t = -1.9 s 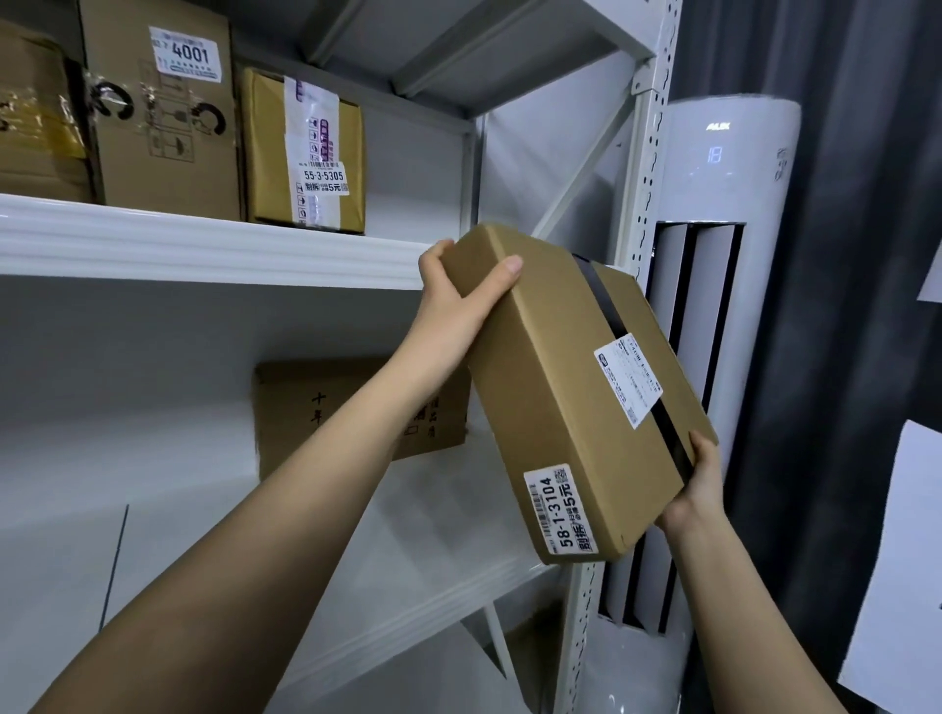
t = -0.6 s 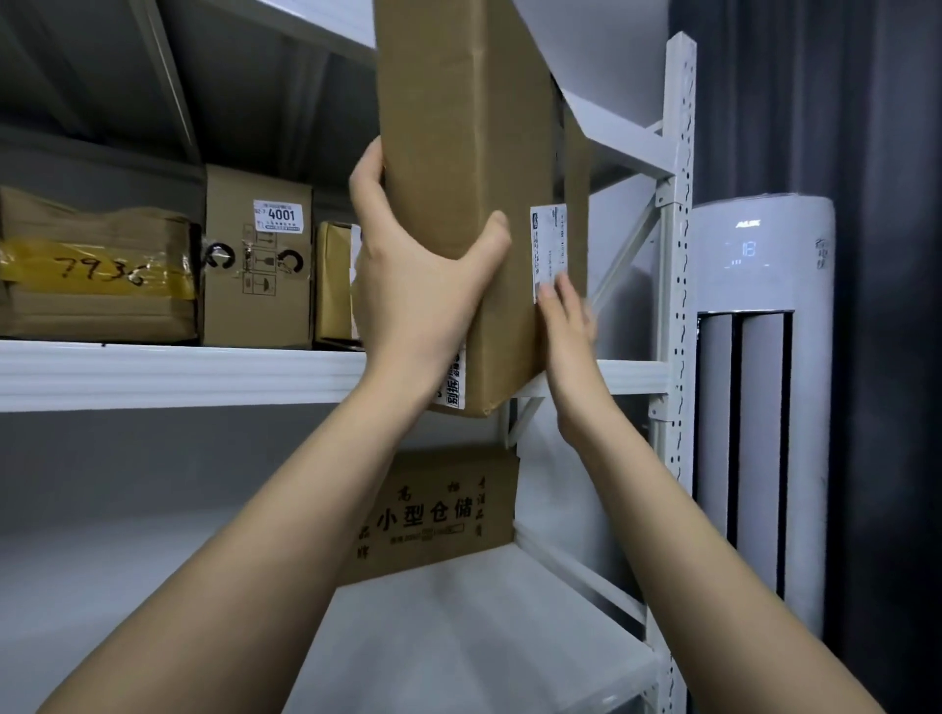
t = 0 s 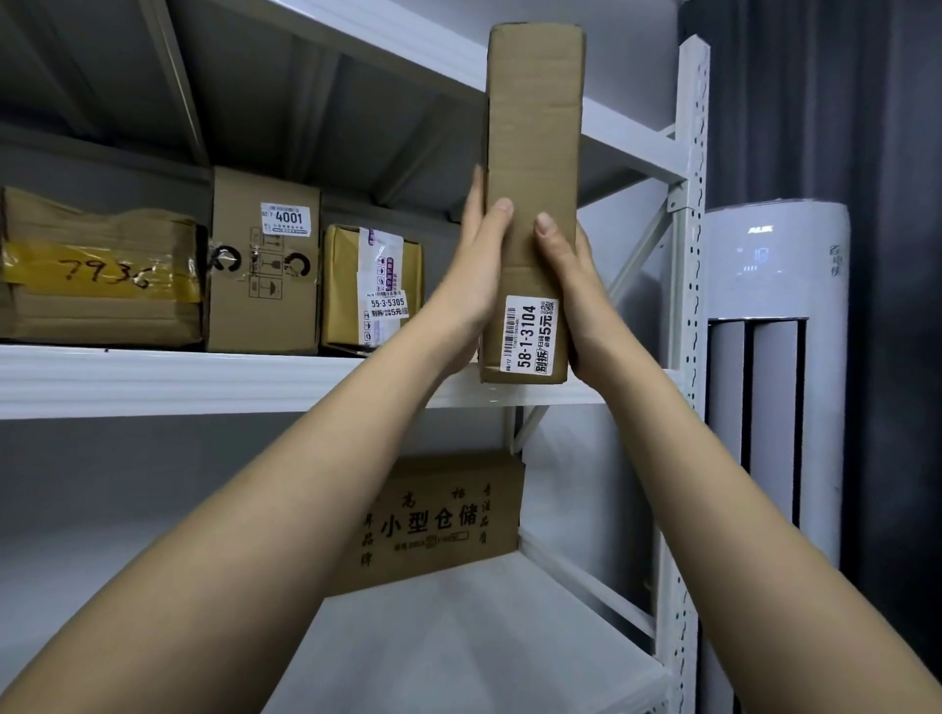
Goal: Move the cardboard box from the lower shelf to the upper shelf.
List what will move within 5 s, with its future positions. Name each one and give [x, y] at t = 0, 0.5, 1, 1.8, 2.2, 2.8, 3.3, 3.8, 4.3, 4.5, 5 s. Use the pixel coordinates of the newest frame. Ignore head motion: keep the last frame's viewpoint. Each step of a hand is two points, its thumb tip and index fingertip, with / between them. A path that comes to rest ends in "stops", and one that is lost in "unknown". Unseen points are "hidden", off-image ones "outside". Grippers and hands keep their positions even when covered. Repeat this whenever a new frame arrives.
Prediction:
flat cardboard box with black tape and label 58-1-3104: [531, 206] [501, 234] [470, 257] [437, 271] [437, 272] [435, 281] stops
left hand: [507, 212]/[486, 176] [529, 294]/[472, 275] [492, 318]/[455, 327] [406, 342]/[408, 347] [402, 342]/[400, 340] [437, 311]/[435, 317] [479, 428]/[494, 397] [416, 567]/[420, 514] [384, 557]/[348, 524] [381, 532]/[341, 509] [337, 519]/[301, 524]
right hand: [528, 227]/[539, 213] [506, 250]/[496, 259] [487, 278]/[480, 283] [452, 328]/[456, 322] [451, 330]/[451, 330] [487, 329]/[482, 343] [531, 409]/[519, 376] [485, 578]/[488, 532] [495, 546]/[505, 519] [491, 526]/[506, 503] [492, 499]/[521, 485]

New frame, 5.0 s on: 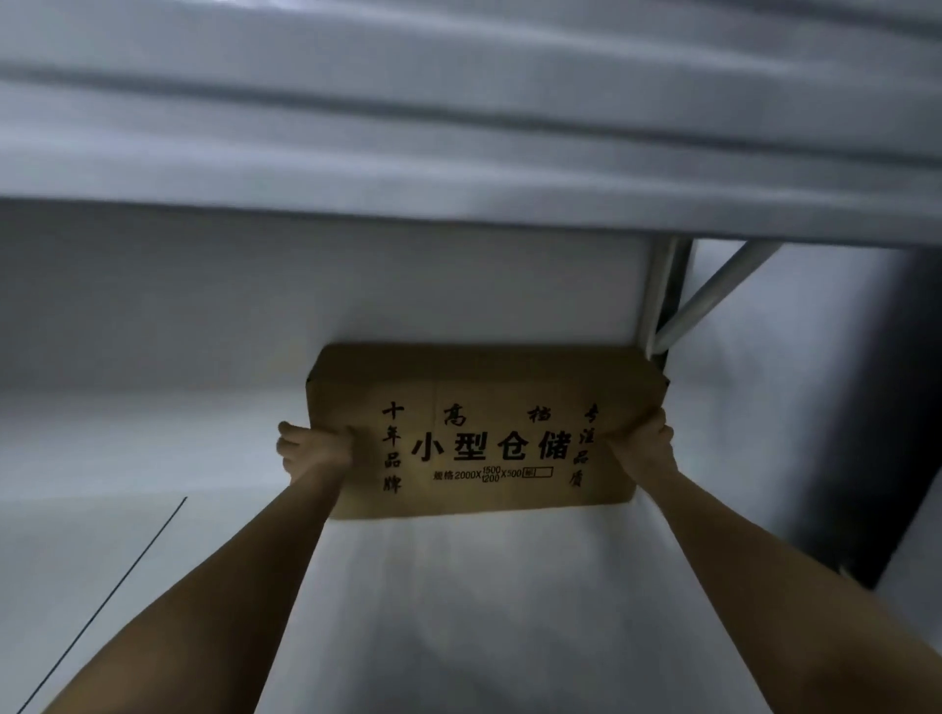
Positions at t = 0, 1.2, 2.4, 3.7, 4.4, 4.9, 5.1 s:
long cardboard box printed with large Chinese characters: [483, 434] [466, 432] outside hidden hidden hidden hidden
left hand: [341, 431]/[294, 428] [296, 413]/[267, 424] [185, 542]/[199, 533] unknown
right hand: [598, 432]/[656, 414] [633, 398]/[652, 403] outside unknown

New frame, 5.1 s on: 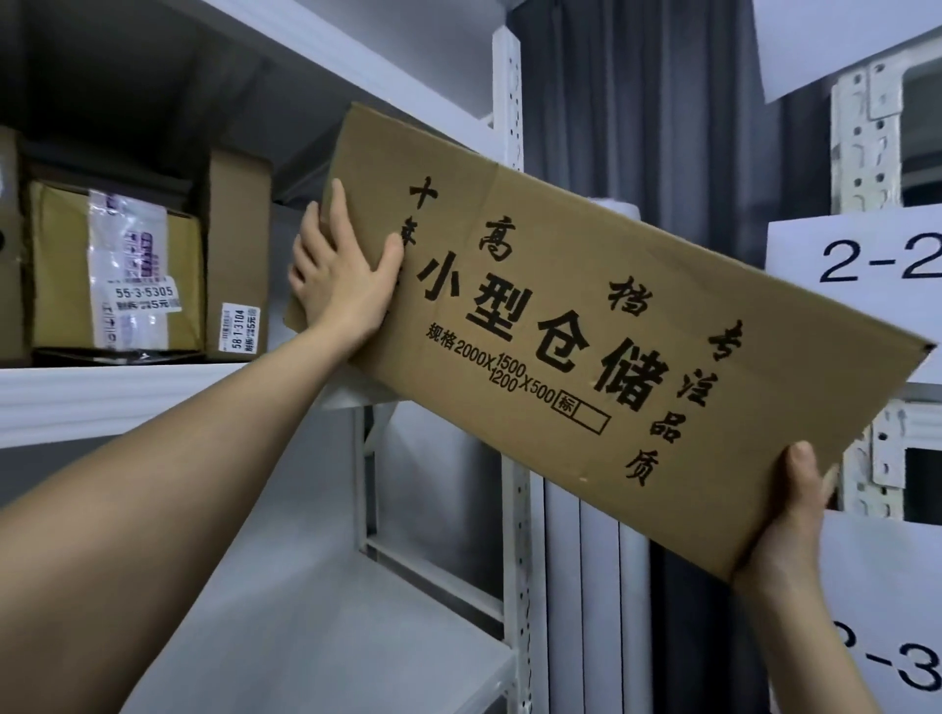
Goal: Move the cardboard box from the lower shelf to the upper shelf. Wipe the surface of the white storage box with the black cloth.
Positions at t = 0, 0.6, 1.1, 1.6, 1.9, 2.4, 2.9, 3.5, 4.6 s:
long cardboard box printed with large Chinese characters: [574, 346] [472, 264] [405, 261] [373, 263] [366, 264] [368, 263] [361, 269] [353, 270] [353, 270]
left hand: [392, 235]/[329, 182] [401, 268]/[362, 237] [378, 305]/[344, 284] [369, 319]/[337, 293] [363, 327]/[335, 294] [368, 333]/[331, 292] [370, 333]/[333, 298] [330, 427]/[336, 361] outside
right hand: [807, 438]/[806, 414] [537, 249]/[618, 206] [406, 244]/[476, 213] [365, 278]/[427, 243] [355, 289]/[416, 255] [375, 294]/[411, 263] [384, 341]/[409, 309] [356, 427]/[400, 381] outside

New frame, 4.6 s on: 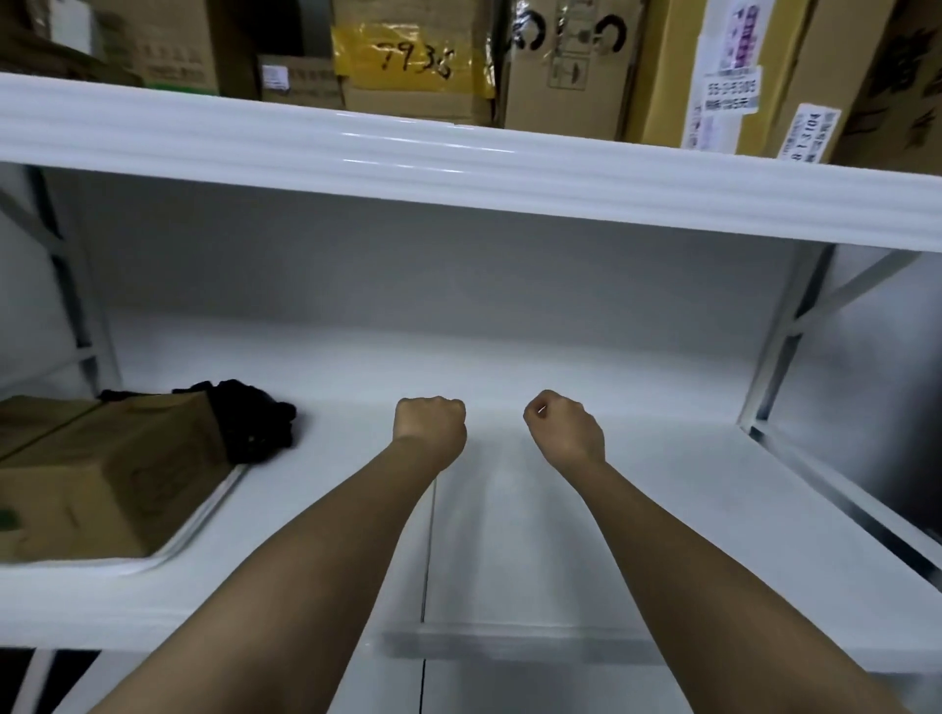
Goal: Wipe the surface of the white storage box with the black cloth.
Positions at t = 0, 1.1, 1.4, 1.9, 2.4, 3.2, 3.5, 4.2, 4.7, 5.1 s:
black cloth: [124, 395] [124, 395] [124, 395] [124, 395] [124, 395] [124, 395] [124, 395] [106, 394] [114, 388] [133, 353]
left hand: [442, 411]/[443, 413] [211, 390]/[211, 383] [189, 372]/[185, 374] [106, 364]/[108, 366] [49, 350]/[61, 349] [34, 367]/[54, 360] [36, 372]/[47, 364] [36, 374]/[49, 361] [43, 369]/[54, 363] [76, 336]/[81, 329]
right hand: [541, 405]/[535, 413] [283, 404]/[286, 413] [249, 387]/[252, 395] [185, 355]/[186, 364] [117, 346]/[130, 358] [99, 370]/[112, 379] [101, 365]/[126, 365] [95, 396]/[123, 403] [117, 363]/[120, 366] [119, 306]/[130, 304]

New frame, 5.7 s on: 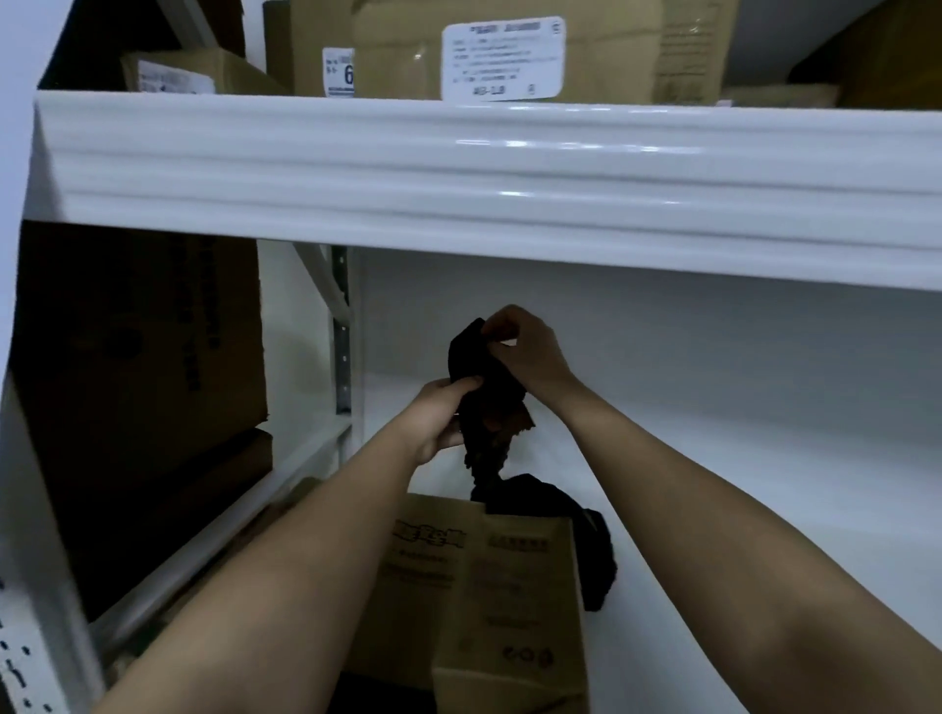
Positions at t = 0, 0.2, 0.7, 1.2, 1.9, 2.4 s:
black cloth: [489, 397] [544, 406] [634, 436] [638, 454] [643, 481] [666, 487]
left hand: [480, 378]/[488, 387] [554, 385]/[569, 393] [661, 397]/[697, 428] [662, 405]/[681, 432] [682, 440]/[683, 447] [730, 426]/[752, 456]
right hand: [487, 340]/[483, 332] [562, 346]/[565, 319] [688, 400]/[683, 401] [684, 412]/[669, 417] [702, 438]/[718, 424] [721, 473]/[716, 445]

